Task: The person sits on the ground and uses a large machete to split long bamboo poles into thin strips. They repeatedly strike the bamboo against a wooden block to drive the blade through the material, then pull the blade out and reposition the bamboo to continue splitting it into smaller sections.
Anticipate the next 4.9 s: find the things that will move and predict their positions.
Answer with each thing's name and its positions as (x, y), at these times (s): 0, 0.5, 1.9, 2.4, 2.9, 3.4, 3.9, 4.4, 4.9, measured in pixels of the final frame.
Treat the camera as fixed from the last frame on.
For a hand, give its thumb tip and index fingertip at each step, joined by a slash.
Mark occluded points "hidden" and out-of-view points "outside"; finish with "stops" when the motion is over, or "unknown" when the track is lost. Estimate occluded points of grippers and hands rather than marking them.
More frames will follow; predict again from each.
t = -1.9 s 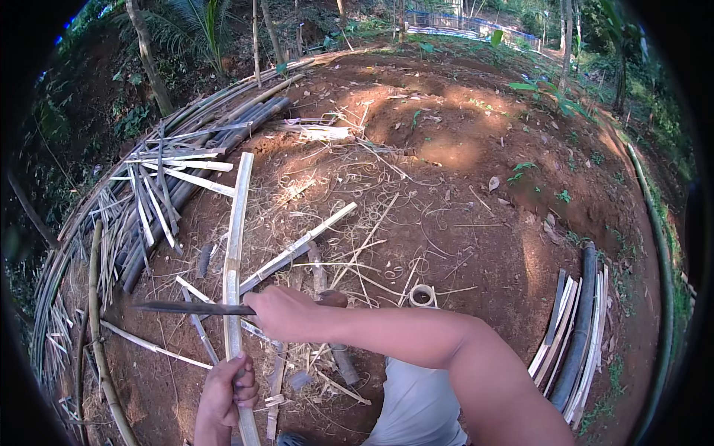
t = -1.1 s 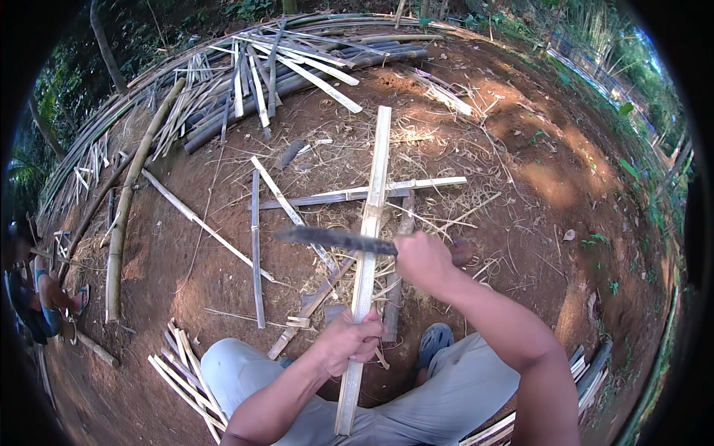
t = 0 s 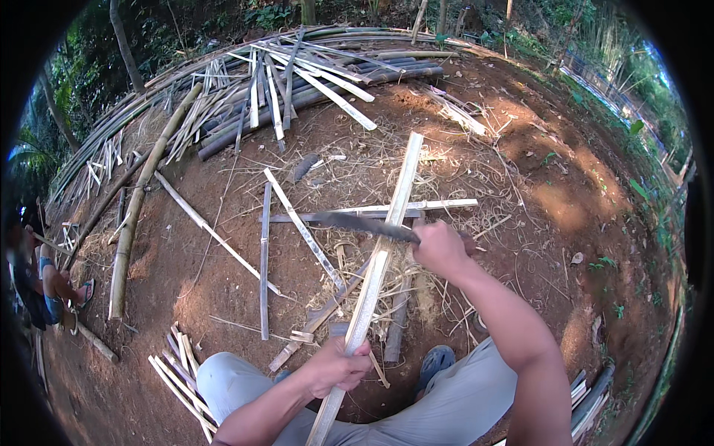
machete with curved wooden handle: (388, 230) (452, 182) (351, 249) (350, 271) (363, 271) (382, 218) (423, 201) (368, 265) (338, 329)
flat split bamboo strip: (379, 259) (385, 273) (357, 259) (358, 266) (357, 255) (375, 255) (392, 254) (359, 247) (340, 254)
left hand: (375, 369)/(358, 358) (363, 394)/(350, 384) (355, 326)/(352, 342) (357, 330)/(354, 349) (356, 327)/(356, 345) (362, 318)/(367, 341) (371, 316)/(370, 334) (341, 305)/(358, 311) (331, 305)/(344, 321)
right hand: (420, 241)/(417, 240) (455, 212)/(455, 209) (390, 262)/(391, 265) (382, 264)/(389, 273) (401, 268)/(401, 269) (410, 244)/(414, 238) (396, 238)/(389, 233) (382, 280)/(396, 279) (365, 301)/(374, 303)

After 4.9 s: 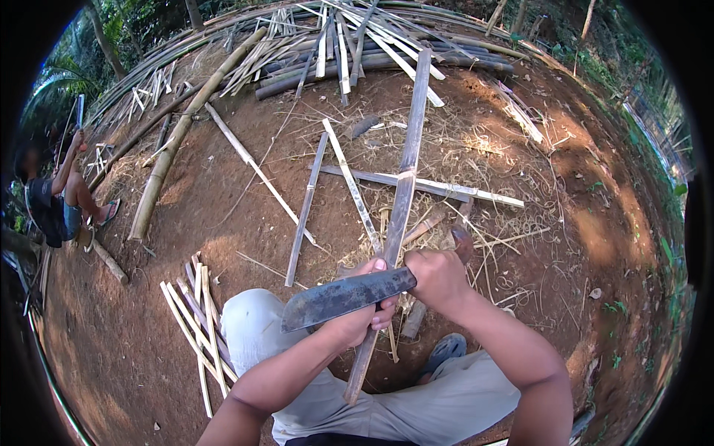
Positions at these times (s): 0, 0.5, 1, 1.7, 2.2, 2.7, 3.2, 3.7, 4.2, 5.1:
machete with curved wooden handle: (375, 288) (389, 246) (384, 264) (431, 196) (577, 158) (533, 169) (512, 174) (419, 218) (372, 277) (522, 147)
flat split bamboo strip: (400, 212) (401, 217) (403, 213) (416, 233) (481, 283) (458, 250) (428, 270) (403, 252) (395, 251) (420, 272)
left hand: (379, 261)/(388, 280) (376, 264)/(387, 287) (371, 272)/(381, 297) (376, 281)/(381, 305) (395, 331)/(393, 351) (410, 306)/(414, 321) (403, 280)/(413, 297) (393, 253)/(407, 262) (388, 273)/(399, 279) (411, 284)/(420, 294)
right hand: (409, 266)/(418, 269) (426, 236)/(429, 240) (423, 239)/(424, 246) (459, 211)/(462, 215) (553, 198)/(552, 202) (504, 178)/(518, 178) (476, 188)/(478, 199) (434, 246)/(446, 250) (415, 257)/(420, 258) (511, 179)/(514, 187)

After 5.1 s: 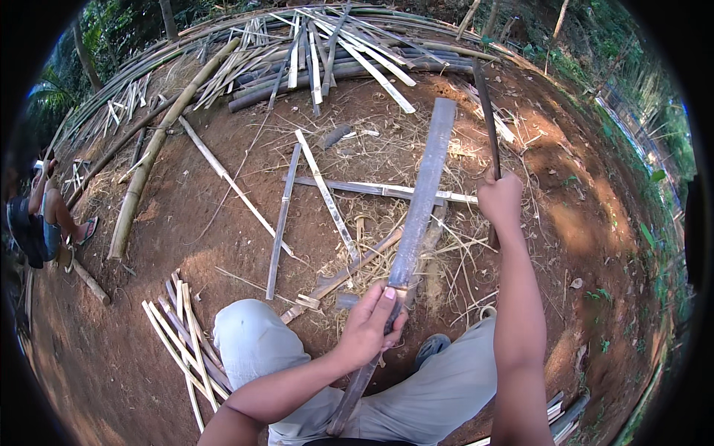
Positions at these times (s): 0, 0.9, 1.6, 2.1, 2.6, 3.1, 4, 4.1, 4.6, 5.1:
machete with curved wooden handle: (494, 151) (359, 264) (421, 167) (484, 147) (369, 237) (344, 293) (452, 156) (430, 174) (424, 193) (386, 219)
flat split bamboo strip: (399, 279) (365, 277) (379, 279) (410, 286) (374, 263) (362, 264) (398, 283) (389, 278) (380, 265) (374, 274)
left hand: (392, 291)/(401, 300) (357, 284)/(368, 296) (372, 292)/(383, 304) (401, 300)/(407, 310) (362, 271)/(385, 282) (353, 280)/(356, 279) (388, 289)/(399, 297) (382, 288)/(395, 296) (373, 274)/(375, 278) (374, 288)/(377, 291)
right hand: (484, 182)/(488, 189) (391, 254)/(401, 259) (444, 187)/(446, 192) (470, 177)/(474, 185) (408, 247)/(410, 246) (383, 271)/(386, 272) (472, 188)/(472, 189) (457, 198)/(457, 198) (444, 219)/(445, 220) (421, 229)/(421, 233)

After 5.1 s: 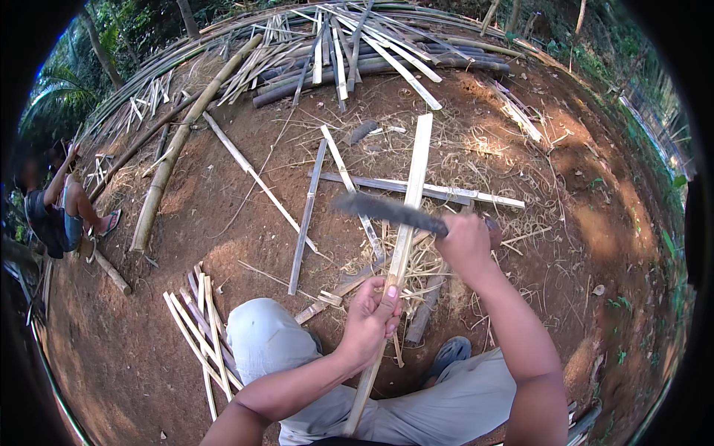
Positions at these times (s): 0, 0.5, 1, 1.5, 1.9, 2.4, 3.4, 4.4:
machete with curved wooden handle: (411, 217) (380, 281) (435, 198) (384, 281) (380, 278) (390, 285) (479, 167) (495, 175)
flat split bamboo strip: (396, 274) (393, 264) (397, 278) (400, 266) (395, 261) (401, 270) (423, 288) (398, 256)
left hand: (395, 288)/(398, 292) (394, 288)/(399, 284) (400, 290)/(402, 289) (399, 286)/(403, 295) (390, 287)/(393, 305) (399, 290)/(402, 306) (421, 306)/(423, 305) (399, 268)/(401, 277)
right hand: (445, 229)/(445, 233) (423, 280)/(423, 281) (465, 214)/(466, 218) (425, 287)/(428, 286) (423, 263)/(426, 270) (434, 276)/(435, 276) (496, 190)/(499, 193) (505, 214)/(507, 216)

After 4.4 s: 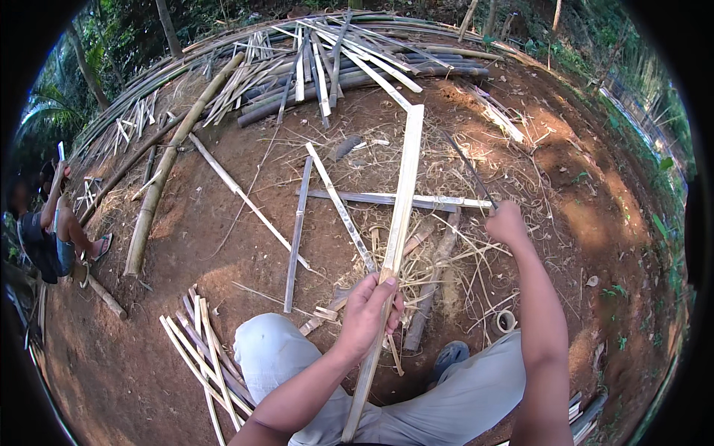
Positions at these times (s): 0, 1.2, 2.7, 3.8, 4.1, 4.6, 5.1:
machete with curved wooden handle: (479, 182) (510, 164) (480, 162) (464, 179) (425, 227) (373, 253) (389, 228)
flat split bamboo strip: (389, 269) (438, 304) (424, 282) (379, 269) (326, 243) (296, 243) (296, 233)
left hand: (391, 281)/(394, 289) (439, 319)/(435, 328) unknown
right hand: (491, 219)/(493, 221) (498, 192)/(501, 193) (452, 173)/(438, 173) (437, 210)/(428, 220) (395, 276)/(397, 263) (363, 306)/(370, 304) (371, 282)/(375, 282)

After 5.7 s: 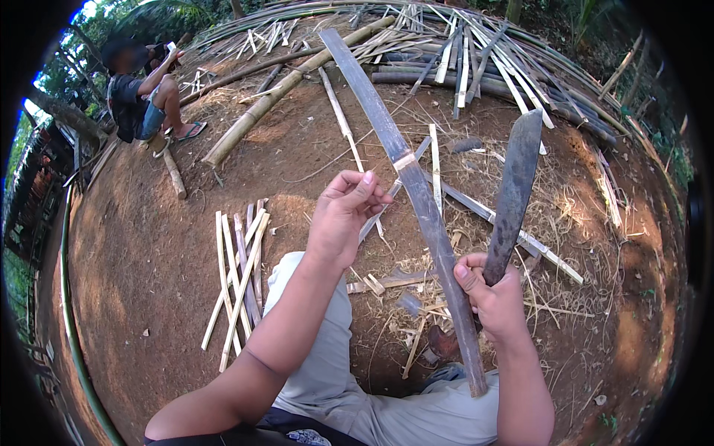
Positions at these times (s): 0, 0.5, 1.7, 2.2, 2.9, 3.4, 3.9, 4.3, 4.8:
machete with curved wooden handle: (507, 229) (480, 245) (423, 262) (526, 209) (497, 206) (445, 263) (447, 240) (450, 240) (429, 262)
flat split bamboo strip: (415, 184) (379, 213) (448, 243) (457, 229) (465, 253) (456, 241) (451, 243) (451, 256) (453, 246)
left hand: (367, 175)/(370, 183) (284, 156)/(290, 157) (439, 253)/(446, 258) (438, 246)/(449, 260) (450, 276)/(457, 281) (446, 279)/(447, 274) (446, 267)/(450, 266) (443, 277)/(449, 279) (443, 276)/(446, 272)
right hand: (456, 266)/(456, 272) (440, 287)/(439, 292) (474, 269)/(475, 270) (523, 241)/(528, 246) (510, 242)/(512, 251) (477, 256)/(488, 264) (476, 258)/(481, 268) (484, 251)/(484, 259) (472, 261)/(475, 268)

